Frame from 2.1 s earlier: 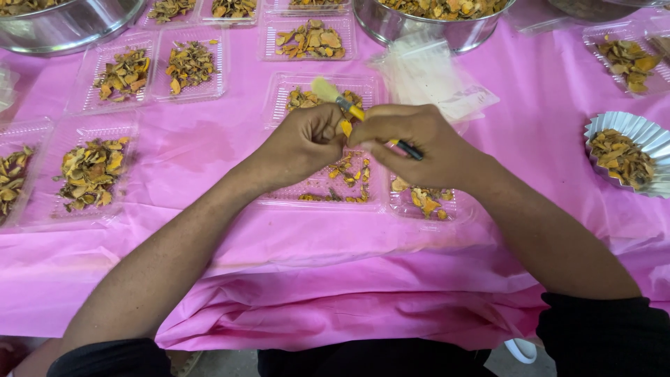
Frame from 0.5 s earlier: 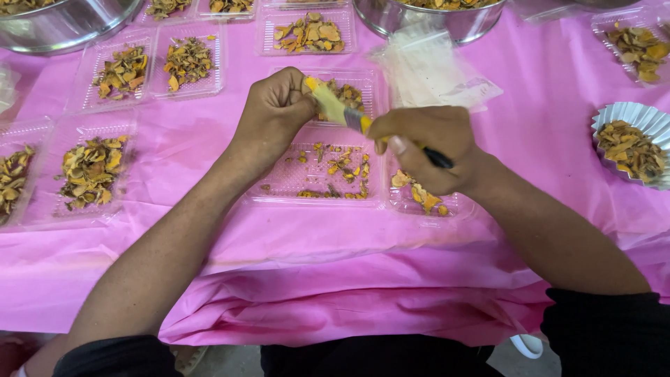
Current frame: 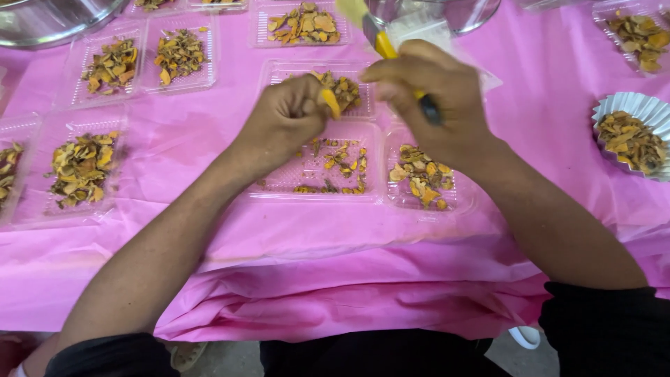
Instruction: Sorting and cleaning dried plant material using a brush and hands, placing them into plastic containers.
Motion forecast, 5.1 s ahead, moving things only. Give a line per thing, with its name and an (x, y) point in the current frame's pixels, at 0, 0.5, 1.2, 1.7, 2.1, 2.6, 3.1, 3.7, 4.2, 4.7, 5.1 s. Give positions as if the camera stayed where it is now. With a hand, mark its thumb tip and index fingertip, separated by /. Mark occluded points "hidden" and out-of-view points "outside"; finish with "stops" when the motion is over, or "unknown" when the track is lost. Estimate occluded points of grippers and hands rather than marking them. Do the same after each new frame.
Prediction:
yellow-handled brush: (388, 52) (415, 66) (387, 88) (367, 104) (368, 117) (367, 117) (368, 116) (397, 108) (410, 92) (375, 135) (379, 139)
long orange dried slice: (331, 102) (403, 102) (409, 182) stops
small yellow dried slice: hidden hidden hidden hidden (344, 139) (347, 135) (348, 133) hidden hidden (315, 87) (320, 88)
left hand: (323, 113)/(313, 119) (341, 161)/(334, 161) (305, 181)/(311, 191) (324, 145)/(320, 151) (345, 135)/(342, 143) (346, 147)/(345, 157) (343, 138)/(339, 152) (320, 104)/(310, 121) (322, 96)/(308, 119) (315, 86)/(312, 109) (317, 85)/(309, 111)
right hand: (382, 91)/(371, 96) (404, 93)/(406, 90) (384, 106)/(380, 112) (357, 128)/(358, 125) (353, 130)/(353, 132) (357, 132)/(357, 134) (357, 130)/(360, 134) (409, 98)/(387, 96) (416, 98)/(396, 90) (380, 137)/(370, 131) (380, 137)/(374, 131)

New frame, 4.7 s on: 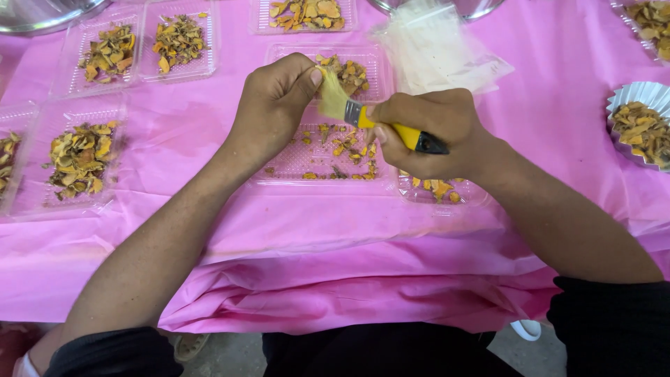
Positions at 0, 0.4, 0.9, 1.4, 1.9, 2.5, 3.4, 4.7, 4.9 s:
yellow-handled brush: (381, 123) (386, 127) (400, 66) (367, 86) (379, 94) (391, 104) (387, 65) (388, 93) (373, 113)
small yellow dried slice: (319, 72) (324, 73) (331, 78) (360, 114) (365, 114) (357, 107) (345, 98) hidden hidden
left hand: (319, 71)/(315, 96) (321, 70)/(313, 98) (329, 76)/(311, 105) (356, 112)/(327, 136) (357, 115)/(338, 130) (325, 86)/(305, 104) (333, 89)/(326, 107) (321, 112)/(315, 119) (323, 132)/(331, 126)
right hand: (386, 124)/(376, 119) (387, 125)/(381, 118) (406, 80)/(384, 85) (355, 125)/(354, 112) (364, 100)/(361, 102) (412, 111)/(381, 101) (390, 81)/(374, 85) (401, 101)/(381, 87) (370, 112)/(375, 109)

